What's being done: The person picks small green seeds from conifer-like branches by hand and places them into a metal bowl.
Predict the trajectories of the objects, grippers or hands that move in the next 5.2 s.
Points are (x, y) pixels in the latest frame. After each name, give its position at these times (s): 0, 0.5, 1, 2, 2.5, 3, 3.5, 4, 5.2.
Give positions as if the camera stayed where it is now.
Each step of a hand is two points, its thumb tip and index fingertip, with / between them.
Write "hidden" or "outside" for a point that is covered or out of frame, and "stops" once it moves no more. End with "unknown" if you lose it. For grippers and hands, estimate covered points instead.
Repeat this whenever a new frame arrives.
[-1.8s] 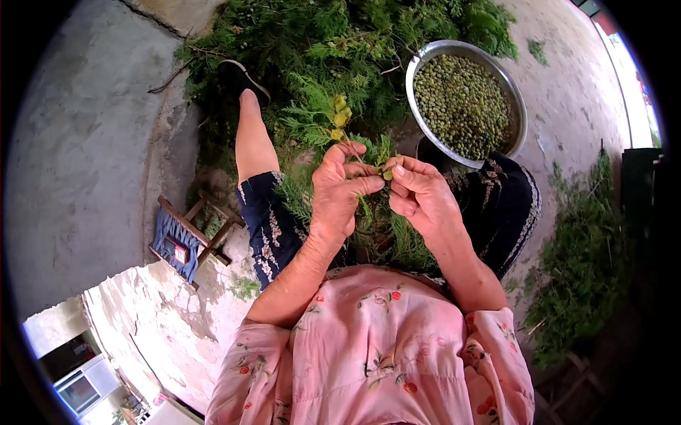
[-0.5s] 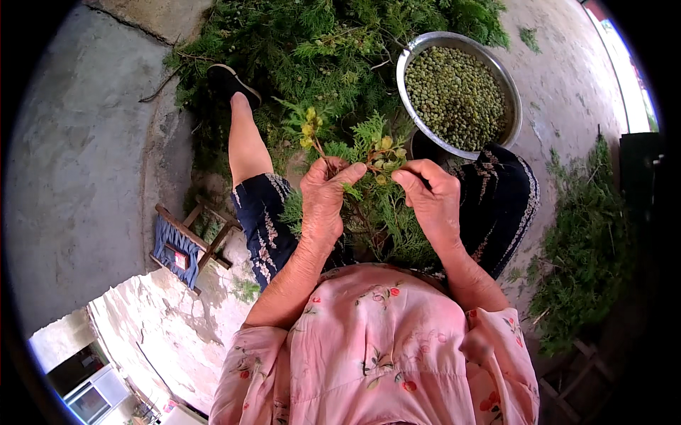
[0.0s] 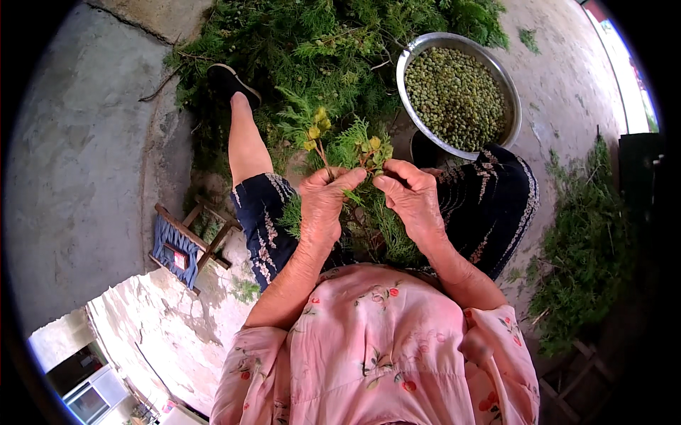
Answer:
left hand: (360, 173)/(353, 177) (347, 174)/(341, 178) (346, 174)/(341, 177) (345, 180)/(339, 181) (354, 187)/(347, 191) (357, 188)/(350, 193) (357, 191)/(346, 197) (359, 190)/(352, 193) (366, 192)/(357, 194)
right hand: (377, 181)/(378, 173) (415, 153)/(409, 148) (395, 162)/(384, 163) (423, 139)/(417, 137) (393, 150)/(391, 157) (389, 157)/(385, 147) (426, 132)/(422, 128) (392, 149)/(385, 145) (382, 162)/(384, 160)

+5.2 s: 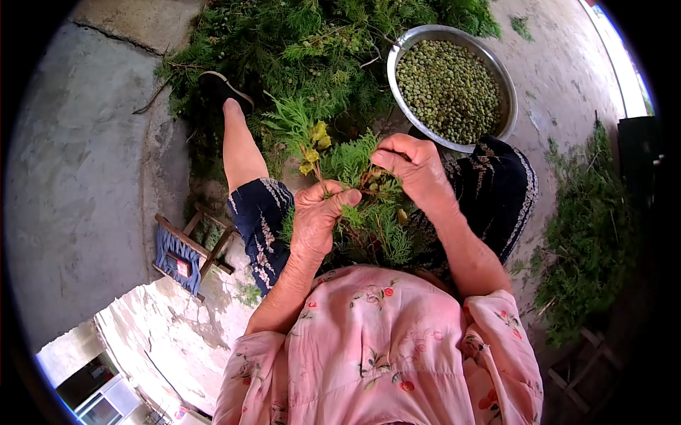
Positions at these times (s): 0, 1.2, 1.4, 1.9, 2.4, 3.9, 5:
left hand: (358, 194)/(349, 196) (348, 188)/(342, 186) (345, 186)/(340, 184) (352, 192)/(346, 186) (345, 191)/(335, 187) (355, 194)/(355, 188) (356, 206)/(357, 193)
right hand: (373, 163)/(376, 160) (507, 74)/(498, 69) (429, 116)/(420, 108) (356, 176)/(359, 180) (398, 125)/(390, 126) (363, 169)/(359, 165) (369, 180)/(358, 179)

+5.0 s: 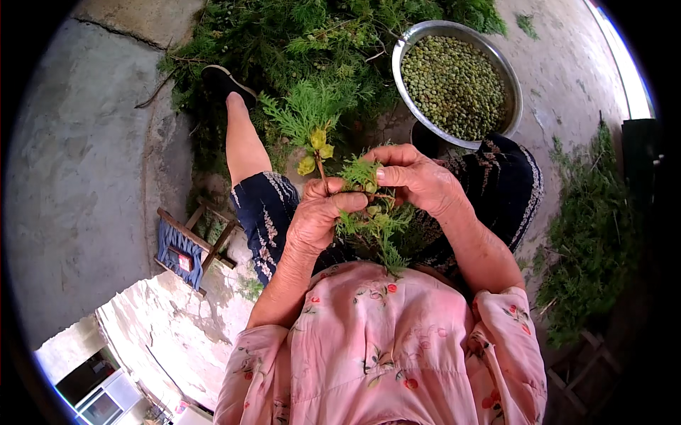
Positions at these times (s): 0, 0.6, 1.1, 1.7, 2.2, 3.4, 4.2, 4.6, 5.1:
conifer branch with yellow-green cones: (360, 186) (359, 186) (360, 186) (357, 185) (363, 184) (348, 178) (355, 179) (353, 177) (336, 170)
handful of green seeds: hidden hidden (381, 162) (400, 138) hidden hidden hidden hidden hidden
left hand: (361, 201)/(362, 187) (358, 197)/(358, 186) (362, 190)/(359, 182) (350, 194)/(345, 184) (357, 200)/(355, 189) (351, 183)/(344, 172) (359, 185)/(353, 176) (356, 182)/(350, 174) (325, 156)/(311, 147)
right hand: (374, 174)/(363, 173) (375, 168)/(361, 168) (370, 165)/(371, 158) (409, 131)/(399, 124) (407, 114)/(384, 127) (370, 162)/(371, 152) (386, 153)/(371, 148) (369, 176)/(363, 170) (439, 96)/(439, 81)

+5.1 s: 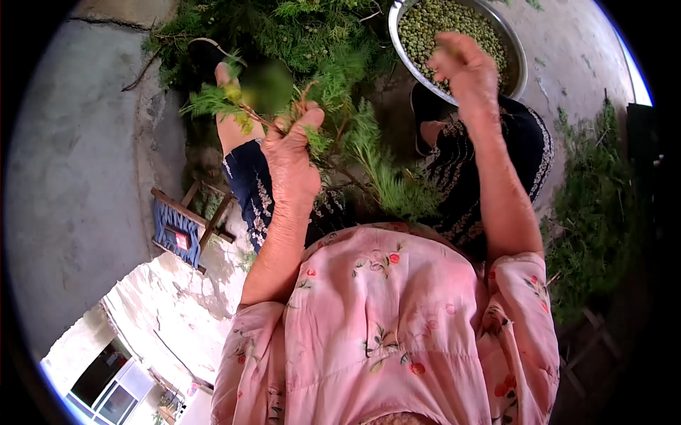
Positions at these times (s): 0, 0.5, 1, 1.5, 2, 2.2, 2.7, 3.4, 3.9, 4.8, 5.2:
conifer branch with yellow-green cones: (330, 127) (301, 89) (330, 91) (325, 119) (315, 128) (316, 126) (320, 131) (325, 139) (326, 138) (332, 132) (352, 139)
left hand: (317, 113)/(302, 104) (256, 79)/(257, 61) (330, 91)/(339, 85) (321, 114)/(325, 106) (330, 125)/(324, 119) (334, 129)/(331, 124) (338, 134)/(338, 128) (334, 136)/(335, 144) (331, 140)/(324, 144) (343, 142)/(336, 144) (369, 161)/(362, 155)
right hand: (441, 50)/(440, 36) (424, 63)/(414, 52) (353, 129)/(349, 107) (359, 144)/(359, 134) (329, 123)/(343, 105) (335, 119)/(343, 116) (357, 117)/(353, 110) (353, 128)/(348, 127) (366, 123)/(356, 122) (365, 121)/(357, 134) (387, 93)/(381, 98)

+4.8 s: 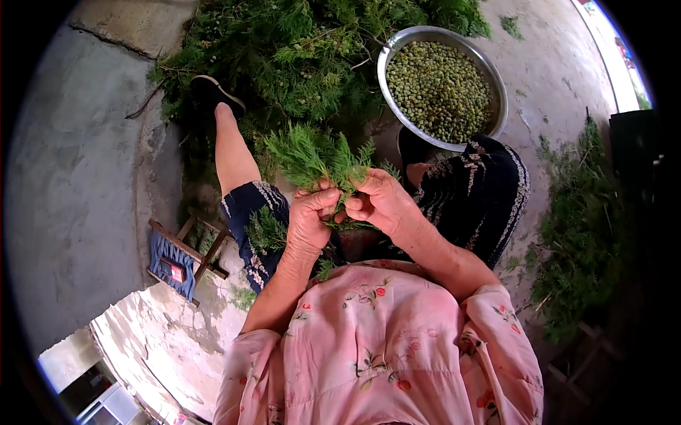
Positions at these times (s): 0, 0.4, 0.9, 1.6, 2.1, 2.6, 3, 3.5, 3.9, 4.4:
conifer branch with yellow-green cones: (325, 181) (343, 187) (287, 179) (281, 198) (274, 163) (286, 143) (360, 86) (402, 67) (445, 53) (577, 106)
left hand: (334, 189)/(328, 191) (358, 207)/(352, 201) (237, 176)/(254, 178) (177, 193)/(191, 206) (179, 159)/(187, 160) (180, 156)/(189, 144) (188, 174)/(190, 165) (279, 189)/(283, 183) (290, 193)/(293, 187) (291, 193)/(292, 189)
right hand: (354, 171)/(347, 182) (374, 143)/(369, 147) (492, 82)/(488, 81) (365, 177)/(360, 132) (352, 197)/(349, 182) (374, 156)/(371, 159) (405, 123)/(394, 135) (426, 115)/(407, 123) (465, 119)/(448, 124) (583, 167)/(575, 161)

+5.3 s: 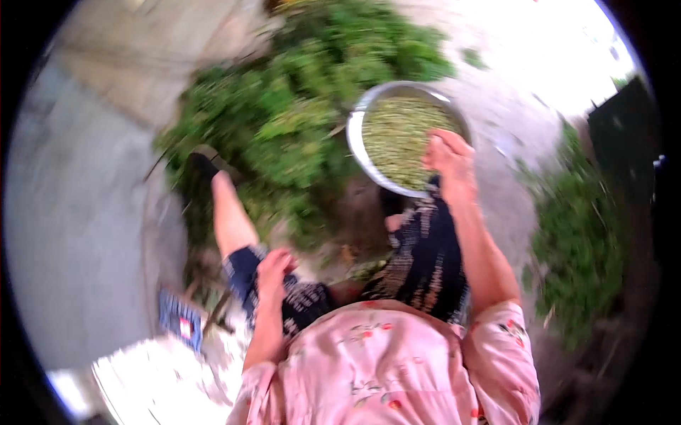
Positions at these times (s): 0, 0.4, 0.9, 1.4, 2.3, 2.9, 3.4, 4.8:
forked conifer branch with green seeds: hidden (284, 131) (284, 131) (284, 131) (296, 172) (331, 213) (315, 221) (318, 234)
left hand: (286, 258)/(287, 253) (261, 271)/(263, 266) (285, 266)/(288, 261) (291, 266)/(292, 261) (285, 259)/(285, 255) (331, 218)/(324, 210) (303, 231)/(307, 223) (314, 242)/(313, 237)
right hand: (432, 141)/(427, 136) (357, 185)/(352, 182) (344, 163)/(342, 166) (290, 122)/(293, 119) (284, 203)/(283, 199) (312, 258)/(305, 254) (362, 193)/(366, 175) (331, 258)/(326, 249)

